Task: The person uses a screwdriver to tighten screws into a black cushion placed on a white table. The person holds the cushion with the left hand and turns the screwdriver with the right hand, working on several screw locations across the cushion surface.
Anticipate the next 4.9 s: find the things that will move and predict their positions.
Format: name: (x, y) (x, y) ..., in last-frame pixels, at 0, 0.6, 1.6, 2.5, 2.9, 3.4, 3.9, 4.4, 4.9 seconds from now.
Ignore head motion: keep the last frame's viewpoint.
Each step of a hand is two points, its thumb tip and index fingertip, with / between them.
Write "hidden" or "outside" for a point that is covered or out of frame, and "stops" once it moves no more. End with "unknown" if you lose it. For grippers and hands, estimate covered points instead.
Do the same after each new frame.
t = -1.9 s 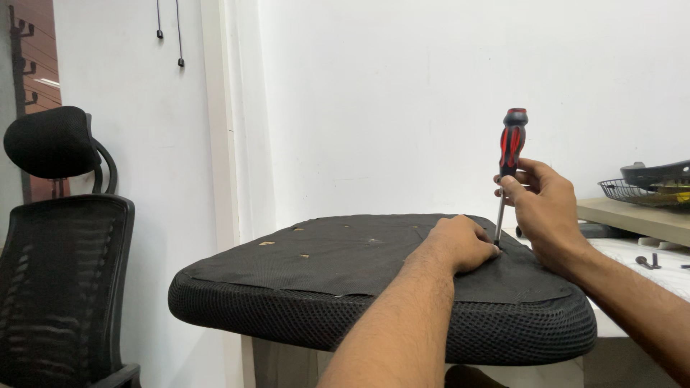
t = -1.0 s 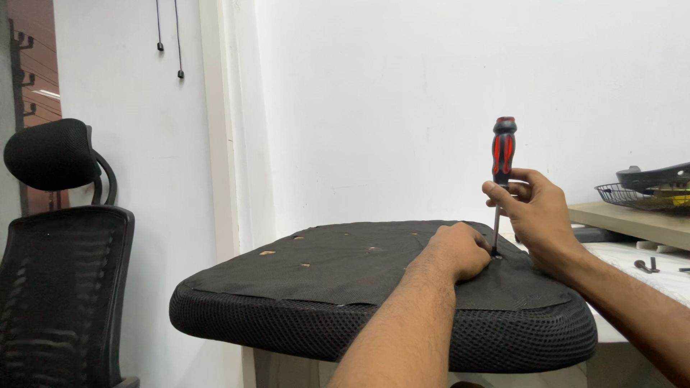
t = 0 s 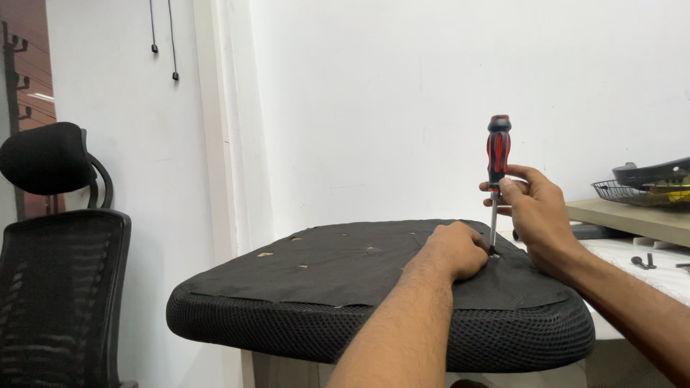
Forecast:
red and black screwdriver: (496, 176) (508, 173) (510, 173) (516, 174) (611, 182) (623, 242) (625, 245) (609, 216) (551, 228)
small black screw: (637, 262) (637, 262) (637, 262) (637, 262) (637, 262) hidden hidden hidden (539, 259)
left hand: (477, 257)/(486, 249) (479, 255)/(488, 250) (478, 257)/(487, 249) (480, 257)/(489, 251) (477, 259)/(489, 253) (478, 258)/(489, 254) (478, 258)/(488, 254) (502, 259)/(488, 259) (587, 333)/(539, 293)
right hand: (502, 179)/(498, 170) (493, 190)/(506, 181) (498, 178)/(505, 172) (500, 184)/(500, 181) (605, 204)/(624, 201) (622, 264)/(646, 261) (637, 266)/(648, 260) (601, 234)/(603, 223) (533, 247)/(543, 251)

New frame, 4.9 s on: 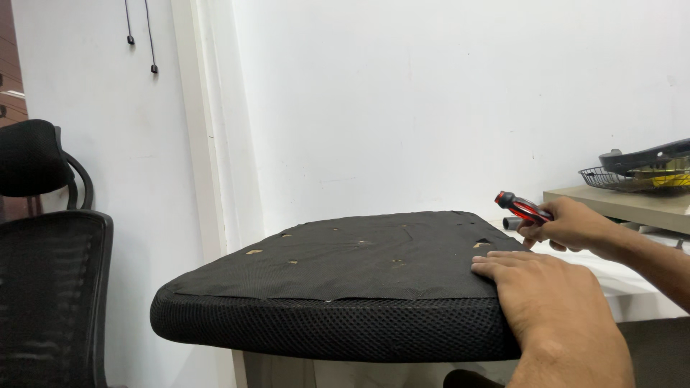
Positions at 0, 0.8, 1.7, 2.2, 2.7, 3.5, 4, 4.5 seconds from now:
red and black screwdriver: (538, 216) (494, 189) (425, 191) (425, 188) (469, 147) (454, 147) stops
black seat cushion: (364, 282) (365, 280) (397, 277) stops
small black screw: (527, 247) (471, 217) (402, 224) (404, 229) (408, 240) (409, 237) hidden hidden
left hand: (575, 318)/(527, 280) (573, 323)/(557, 305) (433, 237)/(418, 223) (413, 238)/(407, 232) (418, 251)/(413, 242) (410, 245)/(410, 235) (426, 237)/(414, 237) (422, 233)/(413, 236)
right hand: (521, 235)/(530, 238) (469, 208)/(475, 207) (408, 215)/(421, 208) (410, 204)/(416, 192) (461, 130)/(458, 149) (443, 139)/(445, 149) stops

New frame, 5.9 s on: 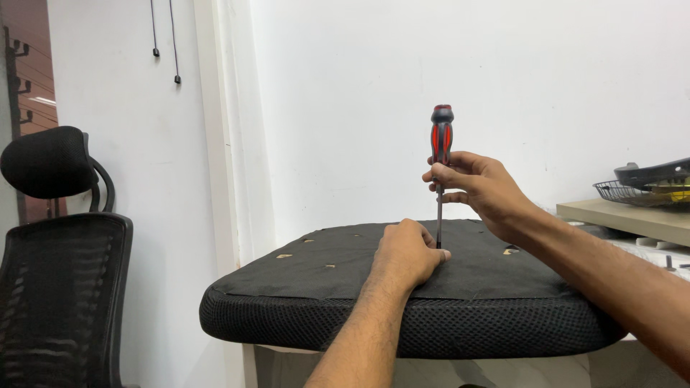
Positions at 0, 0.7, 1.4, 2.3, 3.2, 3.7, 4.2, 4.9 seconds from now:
left hand: (448, 258)/(432, 255) (449, 258)/(433, 253) (449, 258)/(429, 251) (444, 257)/(427, 247) (440, 256)/(429, 250) (443, 257)/(424, 247) (432, 260)/(426, 252) (440, 253)/(428, 254)

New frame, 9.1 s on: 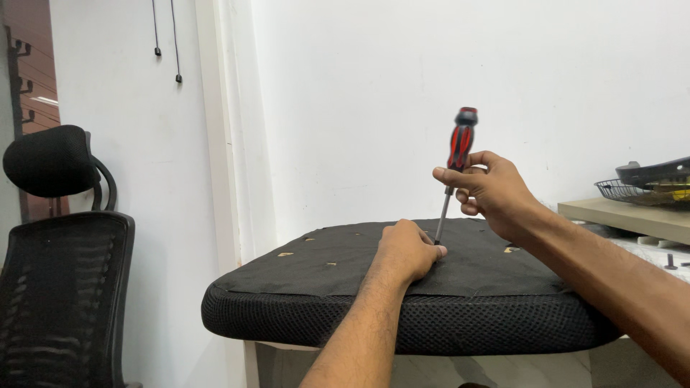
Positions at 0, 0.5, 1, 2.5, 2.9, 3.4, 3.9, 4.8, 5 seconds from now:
left hand: (445, 253)/(433, 253) (447, 257)/(432, 253) (446, 262)/(431, 253) (468, 257)/(430, 264) (468, 259)/(429, 263) (380, 199)/(408, 199) (406, 206)/(408, 207) (419, 249)/(424, 250) (420, 249)/(425, 250)
right hand: (439, 171)/(449, 169) (446, 168)/(444, 167) (445, 172)/(453, 167) (438, 174)/(443, 175) (439, 174)/(443, 172) (457, 171)/(452, 169) (441, 174)/(449, 170) stops

